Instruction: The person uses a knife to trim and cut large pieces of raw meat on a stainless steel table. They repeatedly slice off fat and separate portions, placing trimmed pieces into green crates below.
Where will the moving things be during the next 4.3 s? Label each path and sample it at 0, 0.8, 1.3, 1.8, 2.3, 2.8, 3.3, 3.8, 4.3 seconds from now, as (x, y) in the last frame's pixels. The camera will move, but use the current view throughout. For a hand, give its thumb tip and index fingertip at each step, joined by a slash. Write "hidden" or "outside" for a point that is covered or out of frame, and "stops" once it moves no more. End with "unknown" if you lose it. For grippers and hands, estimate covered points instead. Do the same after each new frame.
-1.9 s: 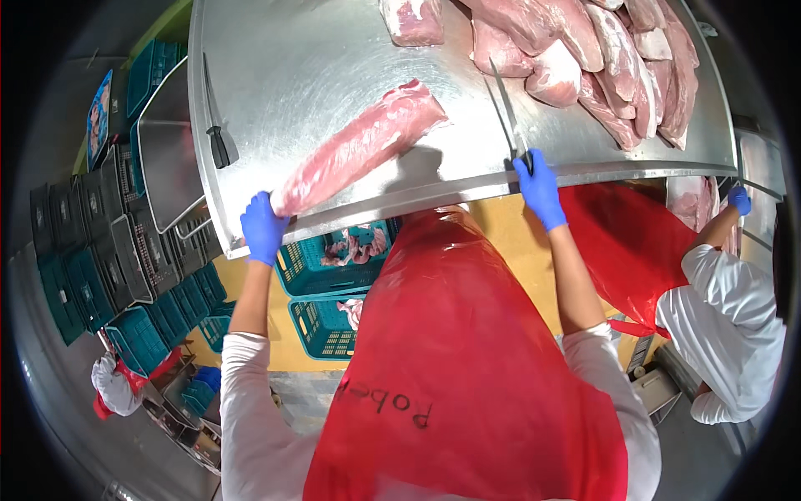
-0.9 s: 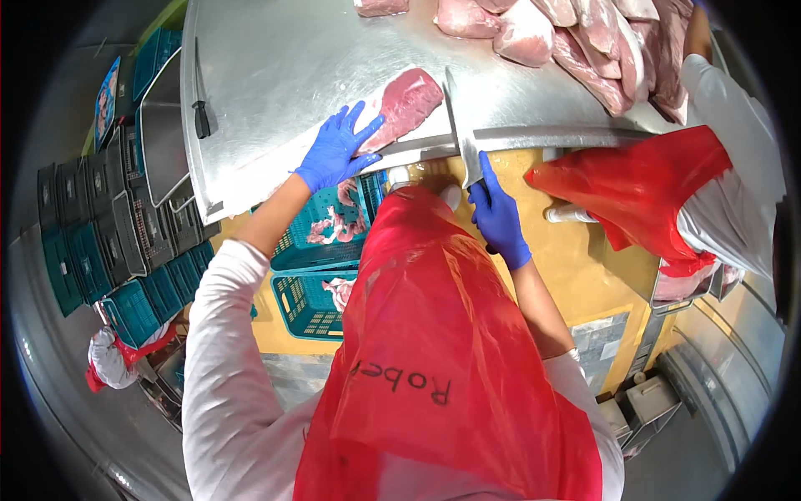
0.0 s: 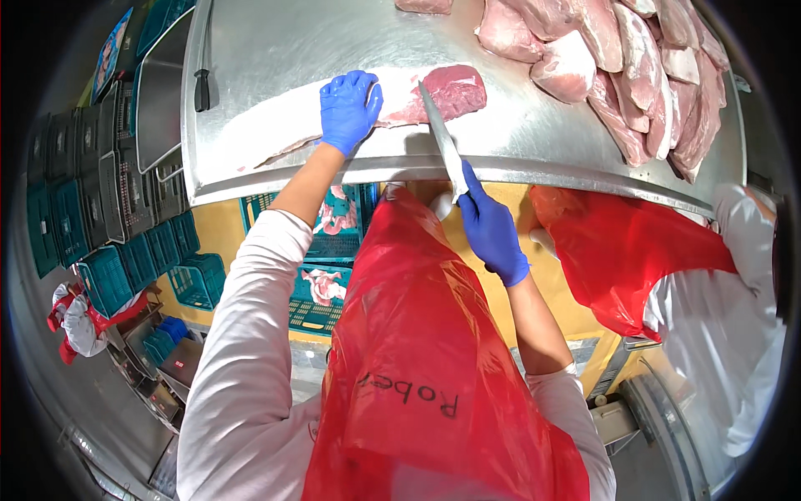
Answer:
long raw pork loin: (363, 106) (367, 108) (363, 102) (351, 106) (353, 111) (345, 115) (336, 115) (333, 112) (343, 113)
long butcher knife with black handle: (444, 144) (413, 115) (445, 207) (414, 139) (393, 107) (383, 125) (396, 200) (398, 137) (353, 72)
left hand: (377, 90)/(374, 82) (378, 84)/(376, 77) (393, 85)/(382, 73) (376, 92)/(375, 94) (375, 85)/(376, 85) (361, 88)/(364, 89) (321, 101)/(326, 102) (350, 108)/(334, 103) (346, 93)/(348, 90)
right hand: (465, 198)/(468, 160) (421, 162)/(430, 128) (464, 262)/(468, 229) (425, 195)/(435, 158) (400, 158)/(409, 124) (392, 171)/(398, 135) (421, 241)/(425, 204) (417, 194)/(424, 159) (365, 131)/(371, 93)

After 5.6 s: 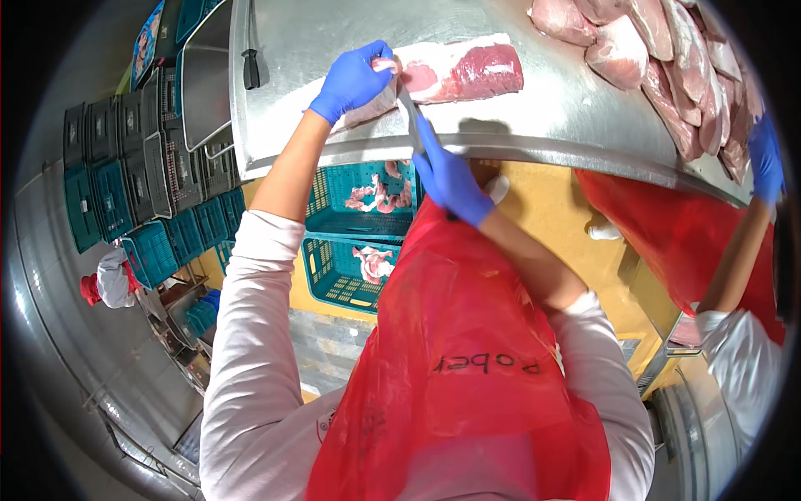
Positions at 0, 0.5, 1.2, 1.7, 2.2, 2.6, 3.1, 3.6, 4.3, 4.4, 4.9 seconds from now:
long raw pork loin: (398, 85) (400, 80) (385, 76) (385, 76) (385, 87) (403, 69) (401, 56) stops
long butcher knife with black handle: (412, 119) (401, 125) (369, 70) (341, 86) (407, 43) (434, 14) (428, 80) (375, 68) (373, 146) (330, 130) (288, 109)
thin strip of pork fat: (386, 68) (364, 75) (430, 71) (382, 58) (273, 127) (282, 129) (367, 107) (354, 90) (326, 82) (307, 103) (206, 202)
left hand: (397, 68)/(386, 64) (375, 75)/(369, 69) (433, 68)/(418, 65) (370, 65)/(367, 59) (321, 134)/(305, 116) (351, 107)/(339, 103) (390, 115)/(382, 117) (411, 87)/(400, 86) (399, 75)/(386, 68) (377, 91)/(365, 82) (210, 195)/(228, 191)
right hand: (418, 156)/(426, 114) (412, 164)/(415, 120) (398, 144)/(393, 129) (371, 141)/(367, 115) (422, 98)/(430, 60) (453, 58)/(455, 23) (445, 136)/(456, 102) (395, 126)/(401, 105) (377, 168)/(382, 137) (339, 153)/(340, 120) (331, 137)/(326, 108)

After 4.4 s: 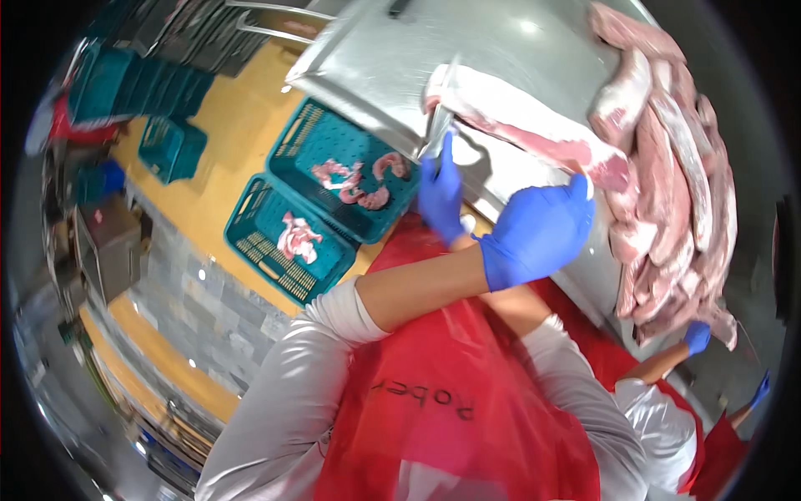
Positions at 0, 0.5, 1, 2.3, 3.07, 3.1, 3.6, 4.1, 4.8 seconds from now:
long raw pork loin: (528, 125) (528, 125) (528, 125) (580, 158) (558, 173) (560, 174) (548, 173) (558, 188) (571, 195)
long butcher knife with black handle: (438, 125) (437, 76) hidden (541, 294) (563, 216) (562, 214) (547, 228) (571, 229) (573, 179)
thin strip of pork fat: (578, 175) (407, 109) (252, 93) hidden hidden hidden hidden hidden hidden
left hand: (589, 207)/(577, 181) (429, 113)/(424, 125) (247, 149)/(249, 96) (560, 152)/(559, 140) (528, 148)/(530, 125) (527, 150)/(530, 127) (527, 150)/(527, 129) (558, 178)/(566, 172) (562, 172)/(569, 164)
right hand: (430, 151)/(452, 125) (446, 138)/(459, 109) (389, 147)/(394, 123) (515, 304)/(521, 296) (536, 252)/(561, 237) (537, 250)/(561, 233) (528, 260)/(548, 243) (539, 267)/(564, 254) (547, 205)/(569, 192)

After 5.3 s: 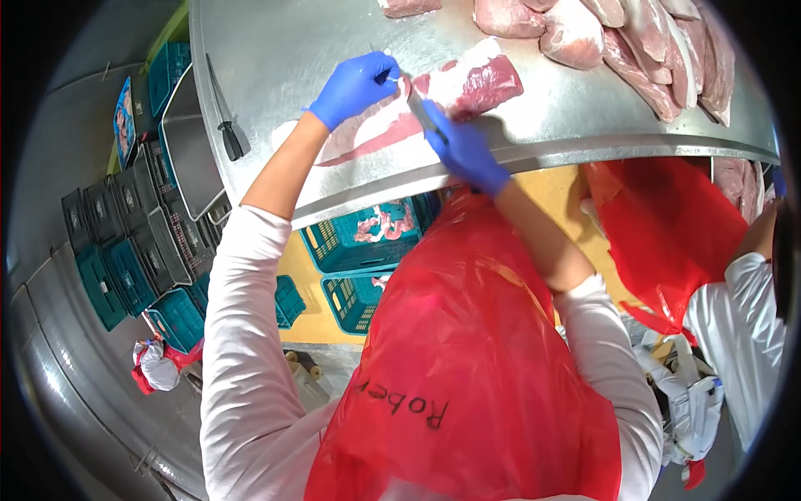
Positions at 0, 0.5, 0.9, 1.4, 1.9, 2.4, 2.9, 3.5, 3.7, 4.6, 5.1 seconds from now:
long raw pork loin: (394, 115) (396, 105) (384, 94) (403, 114) (401, 114) (402, 76) (403, 97) (406, 105) (409, 102) (398, 105) (398, 105)
long butcher knife with black handle: (421, 110) (501, 120) (478, 105) (437, 128) (432, 141) (479, 105) (454, 108) (420, 115) (415, 137) (374, 120) (394, 135)
wide strip of pork fat: hidden hidden hidden (377, 86) (379, 77) hidden hidden (352, 90) (343, 104) (315, 93) (307, 117)
left hand: (394, 82)/(392, 77) (375, 85)/(378, 79) (375, 71)/(371, 70) (387, 89)/(380, 88) (402, 78)/(394, 75) (355, 54)/(359, 60) (344, 121)/(336, 121) (367, 98)/(349, 99) (345, 112)/(340, 106) (307, 92)/(311, 92) (286, 118)/(292, 111)
right hand: (431, 139)/(430, 104) (494, 172)/(513, 131) (474, 158)/(486, 123) (464, 174)/(460, 137) (442, 155)/(437, 127) (465, 116)/(465, 93) (453, 73)/(443, 47) (451, 163)/(448, 128) (450, 179)/(442, 145) (400, 145)/(384, 118) (433, 173)/(420, 140)

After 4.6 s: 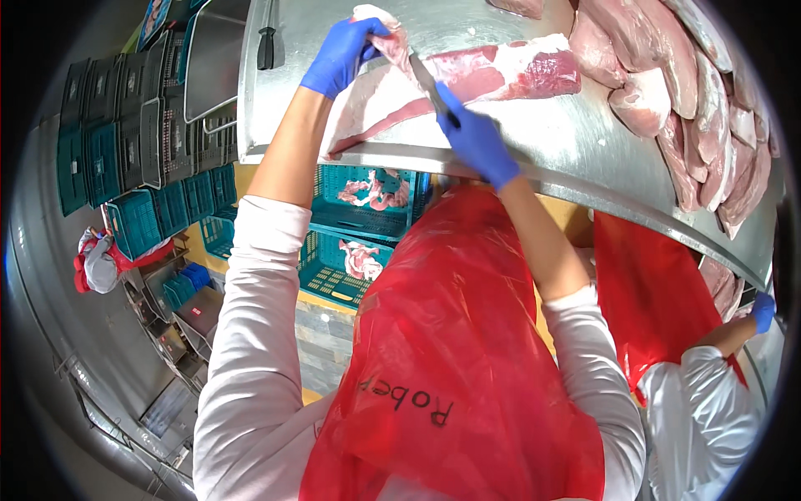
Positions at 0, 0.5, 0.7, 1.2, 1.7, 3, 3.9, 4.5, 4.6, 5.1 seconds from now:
long raw pork loin: (453, 80) (453, 80) (453, 80) (453, 80) (453, 80) (422, 82) (398, 76) stops
long butcher knife with black handle: (429, 88) (443, 111) (422, 95) (413, 109) (404, 106) (477, 38) (376, 74) (381, 137) (384, 158) (382, 131)
wide strip of pork fat: (388, 35) (366, 56) (374, 47) (372, 54) (366, 60) (324, 98) (414, 61) (385, 74) (402, 69) (327, 63)
left hand: (381, 31)/(384, 33) (346, 46)/(354, 43) (361, 39)/(368, 36) (347, 28)/(348, 32) (337, 19)/(343, 20) (346, 127)/(336, 91) (405, 86)/(394, 73) (366, 68)/(351, 60) (371, 79)/(356, 66) (230, 123)/(211, 119)
right hand: (444, 123)/(440, 91) (466, 162)/(467, 126) (433, 121)/(430, 90) (430, 137)/(425, 103) (417, 131)/(411, 96) (485, 64)/(486, 32) (410, 148)/(405, 134) (395, 165)/(393, 132) (400, 188)/(393, 155) (345, 174)/(341, 159)

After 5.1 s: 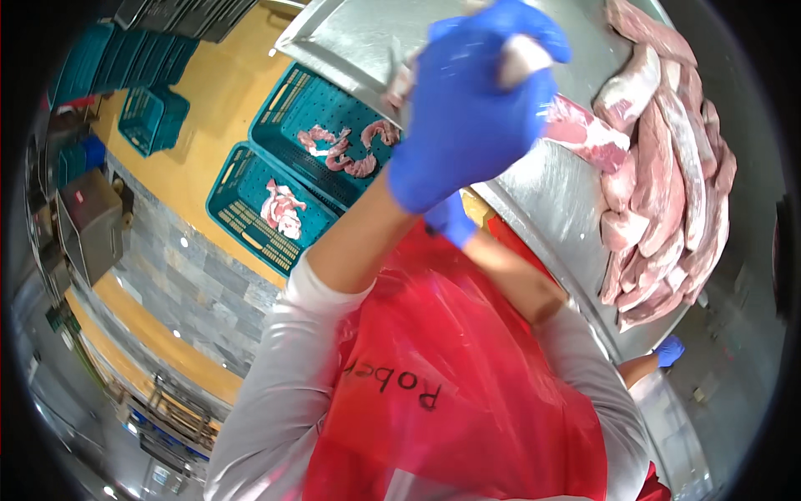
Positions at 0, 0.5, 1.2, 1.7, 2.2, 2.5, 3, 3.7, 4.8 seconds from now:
long raw pork loin: (569, 125) (569, 125) (594, 150) (592, 148) (569, 135) (572, 136) (568, 139) (546, 122) (550, 122)
long butcher knife with black handle: (469, 130) (492, 109) (520, 150) (514, 91) (498, 110) (493, 179) (488, 135) (465, 178) (464, 113)
wide strip of pork fat: (519, 60) (192, 269) (294, 207) stops
left hand: (543, 71)/(542, 43) (126, 265)/(124, 250) (459, 95)/(458, 63) (450, 101)/(449, 76) (444, 85)/(443, 64) (450, 75)/(453, 53) (475, 70)/(462, 72) (453, 35)/(445, 37) (461, 66)/(453, 65)
right hand: (396, 136)/(400, 119) (481, 159)/(501, 132) (506, 202)/(528, 173) (501, 133)/(519, 109) (484, 149)/(502, 123) (481, 233)/(504, 204) (472, 184)/(496, 157) (465, 229)/(484, 195) (456, 152)/(472, 123)

